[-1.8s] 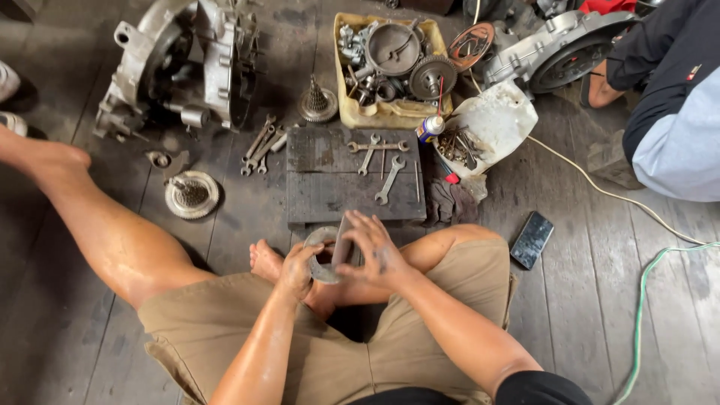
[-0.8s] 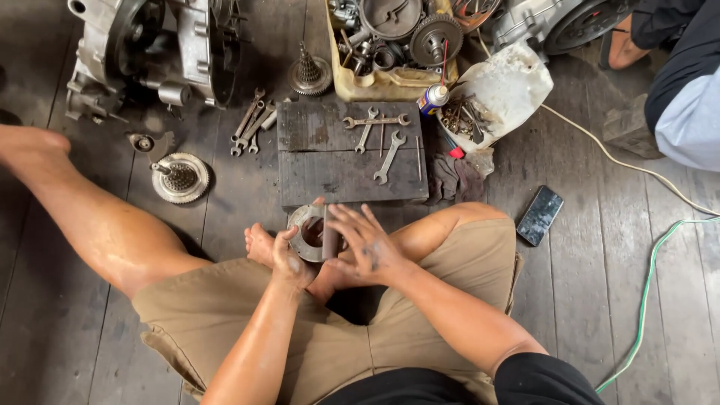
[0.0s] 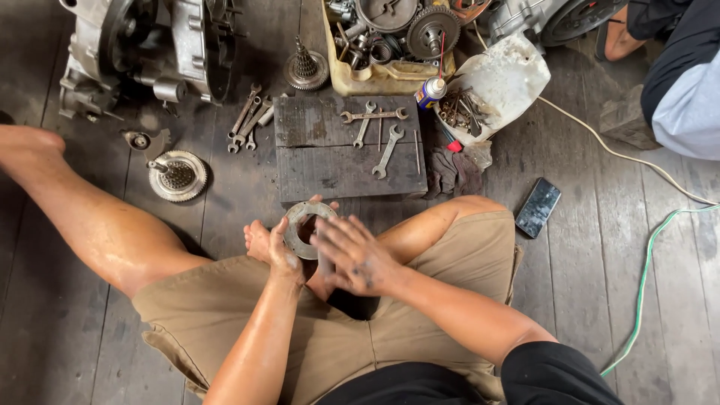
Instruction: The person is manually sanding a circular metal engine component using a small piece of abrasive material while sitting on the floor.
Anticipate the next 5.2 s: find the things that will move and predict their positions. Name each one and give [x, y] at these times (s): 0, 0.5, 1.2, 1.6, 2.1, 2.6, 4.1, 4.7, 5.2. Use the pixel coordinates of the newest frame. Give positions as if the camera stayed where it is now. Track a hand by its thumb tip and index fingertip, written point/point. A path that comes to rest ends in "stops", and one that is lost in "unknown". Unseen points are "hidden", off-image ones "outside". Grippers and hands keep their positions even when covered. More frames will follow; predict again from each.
round metal ring plate: [311, 230] [312, 233] [315, 230] [325, 241] [323, 243] [324, 239] [329, 239] [334, 238] [343, 239]
gray rectangular abrasive stone: [325, 250] [323, 264] [326, 247] [337, 250] [337, 262] [339, 264] [332, 264] [330, 257] [327, 253]
left hand: [268, 224]/[268, 211] [277, 221]/[312, 198] [284, 213]/[318, 196] [290, 226]/[326, 209] [291, 227]/[326, 216] [290, 231]/[321, 226] [298, 228]/[329, 205] [309, 227]/[345, 221] [320, 227]/[345, 230]
right hand: [327, 274]/[312, 230] [324, 286]/[308, 245] [324, 274]/[311, 235] [334, 279]/[323, 240] [337, 287]/[330, 244] [338, 291]/[332, 246] [330, 300]/[319, 258] [332, 302]/[322, 234] [324, 279]/[323, 221]

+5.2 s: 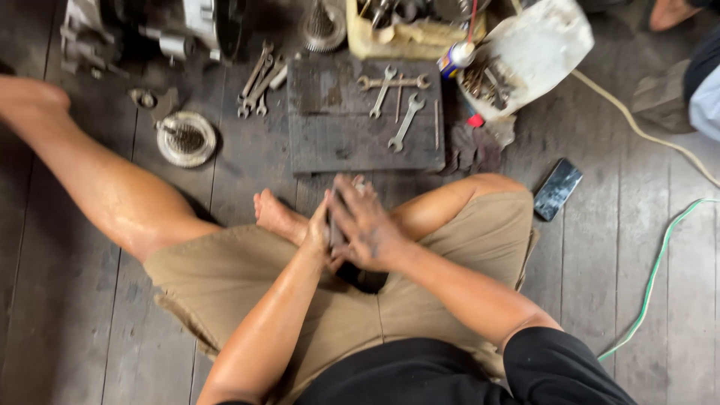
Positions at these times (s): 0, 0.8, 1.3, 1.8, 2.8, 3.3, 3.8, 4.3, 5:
round metal ring plate: [351, 206] [346, 211] [343, 214] [351, 218] [352, 223] [349, 226] [356, 229] [358, 230] [362, 223]
gray rectangular abrasive stone: [336, 223] [349, 183] [346, 186] [354, 186] [336, 221] [333, 225] [340, 223] [339, 225] [346, 213]
left hand: [328, 193]/[353, 196] [320, 189]/[351, 185] [316, 188]/[353, 185] [326, 190]/[363, 194] [340, 202]/[361, 191] [333, 247]/[360, 192] [339, 205]/[361, 207] stops
right hand: [332, 248]/[333, 189] [334, 211]/[344, 151] [329, 221]/[339, 157] [337, 220]/[354, 170] [326, 248]/[341, 212] [324, 257]/[336, 218] [333, 251]/[344, 216] [332, 255]/[342, 221] [339, 245]/[351, 210]

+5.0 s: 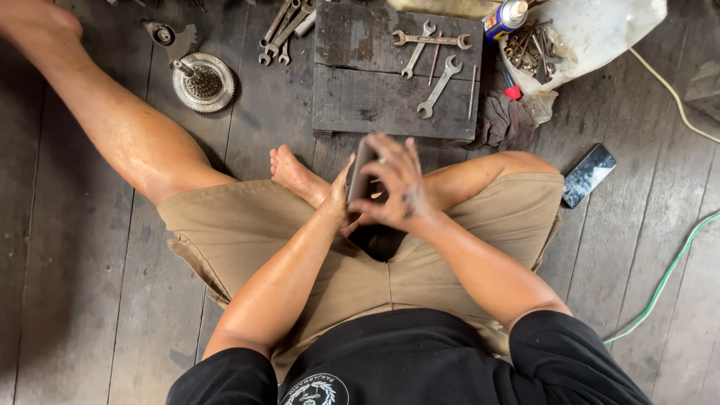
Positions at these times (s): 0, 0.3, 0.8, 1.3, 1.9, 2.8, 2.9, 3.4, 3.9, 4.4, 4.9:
round metal ring plate: [374, 186] [372, 187] [369, 183] [372, 190] [368, 185] [368, 183] [368, 183] [364, 182] stops
gray rectangular abrasive stone: [359, 174] [358, 179] [347, 202] [360, 176] [353, 190] [355, 188] [374, 160] [369, 164] [366, 160] [359, 167] [370, 161]
left hand: [350, 160]/[377, 164] [350, 160]/[378, 165] [348, 159]/[379, 163] [348, 157]/[381, 162] [345, 157]/[380, 162] [343, 157]/[383, 163] [343, 158]/[383, 165] [332, 159]/[370, 162] [337, 157]/[371, 160] [335, 155]/[369, 158] [348, 153]/[372, 158]
right hand: [349, 207]/[365, 172] [349, 209]/[364, 176] [340, 231]/[349, 198] [346, 207]/[362, 175] [346, 215]/[357, 182] [346, 215]/[356, 164] [353, 193]/[372, 139] [351, 201]/[367, 145] [348, 194]/[368, 140] [341, 205]/[357, 148] [350, 195]/[374, 137]

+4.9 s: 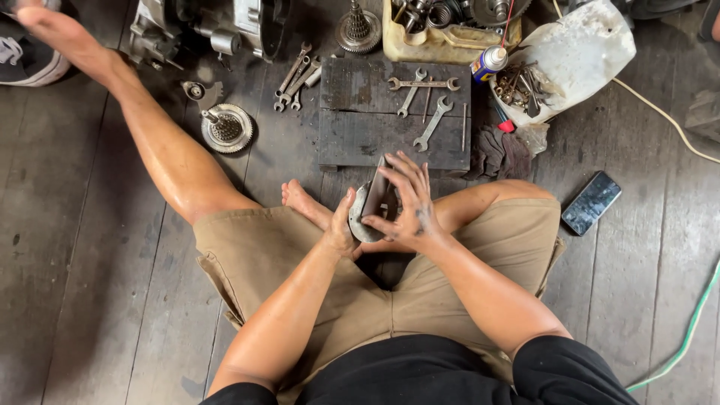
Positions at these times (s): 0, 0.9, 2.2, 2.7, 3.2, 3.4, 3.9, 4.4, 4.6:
round metal ring plate: [370, 213] [376, 216] [383, 218] [383, 206] [360, 224] [362, 209] [361, 210] [375, 204] [382, 209]
gray rectangular abrasive stone: [376, 189] [369, 201] [366, 204] [366, 207] [346, 233] [349, 219] [347, 210] [367, 182] [372, 190]
left hand: [356, 182]/[380, 187] [360, 189]/[394, 191] [361, 187]/[394, 193] [359, 179]/[396, 192] [358, 162]/[394, 172] [343, 163]/[376, 171] [355, 171]/[385, 176] [356, 179]/[381, 184] [365, 181]/[389, 189]
right hand: [359, 220]/[379, 168] [355, 235]/[370, 182] [359, 234]/[369, 173] [360, 235]/[369, 176] [346, 259]/[345, 200] [348, 239]/[349, 178] [344, 237]/[345, 178] [352, 226]/[364, 159] [357, 231]/[370, 167]

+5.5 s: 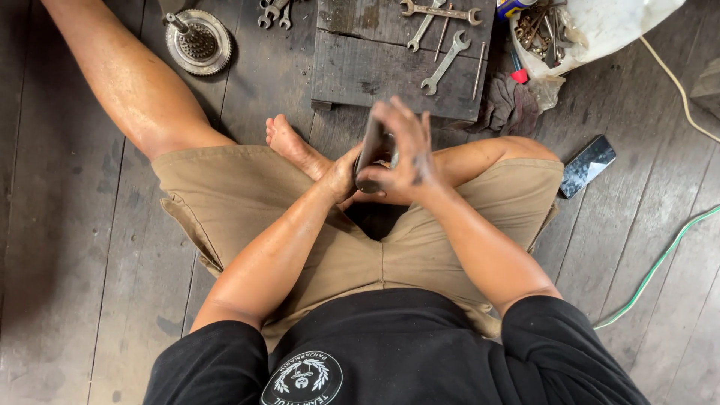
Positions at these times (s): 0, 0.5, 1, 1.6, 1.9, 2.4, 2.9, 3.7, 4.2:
gray rectangular abrasive stone: [370, 138] [371, 139] [372, 141] [365, 153] [378, 136] [372, 143] [378, 142] [369, 146] [377, 136]
left hand: [366, 137]/[387, 149] [361, 133]/[381, 144] [363, 135]/[386, 147] [362, 135]/[382, 149] [358, 127]/[386, 149] [349, 122]/[386, 142] [351, 125]/[386, 138] [349, 137]/[379, 136] [355, 137]/[383, 137]
right hand: [352, 179]/[376, 114] [353, 183]/[372, 146] [355, 183]/[371, 147] [357, 190]/[369, 154] [360, 179]/[375, 142] [359, 177]/[374, 141] [362, 177]/[381, 139] [356, 180]/[372, 146] [360, 178]/[373, 143]

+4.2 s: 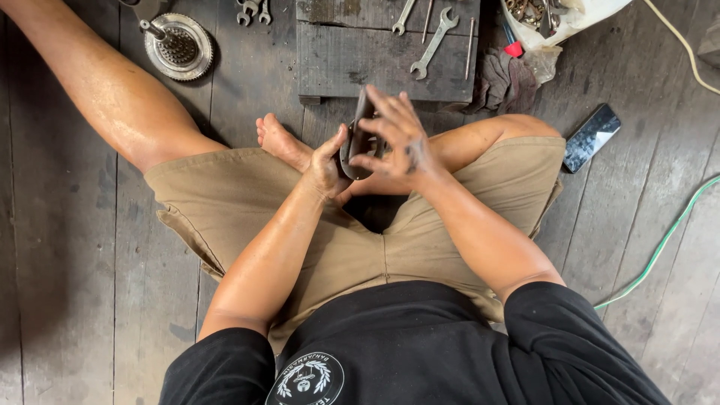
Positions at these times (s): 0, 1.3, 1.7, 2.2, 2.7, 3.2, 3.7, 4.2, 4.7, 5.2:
round metal ring plate: [362, 150] [365, 150] [366, 157] [368, 159] [368, 160] [369, 163] [354, 142] [356, 142] [351, 139] [359, 142]
gray rectangular abrasive stone: [361, 124] [363, 123] [391, 109] [400, 117] [397, 124] [396, 133] [391, 118] [361, 126] [358, 127] [367, 129]
left hand: [339, 126]/[369, 123] [339, 121]/[374, 122] [354, 132]/[385, 135] [367, 140]/[385, 135] [370, 140]/[383, 143] [376, 139]/[385, 153] [334, 116]/[370, 119] [336, 116]/[366, 110] [334, 130]/[365, 97] [342, 135]/[376, 104]
right hand: [348, 168]/[357, 132] [349, 158]/[365, 124] [369, 144]/[393, 92] [384, 146]/[390, 76] [374, 156]/[382, 78] [380, 155]/[382, 77] [405, 130]/[401, 123] [354, 158]/[362, 127] [392, 143]/[390, 123] [481, 319]/[467, 309]

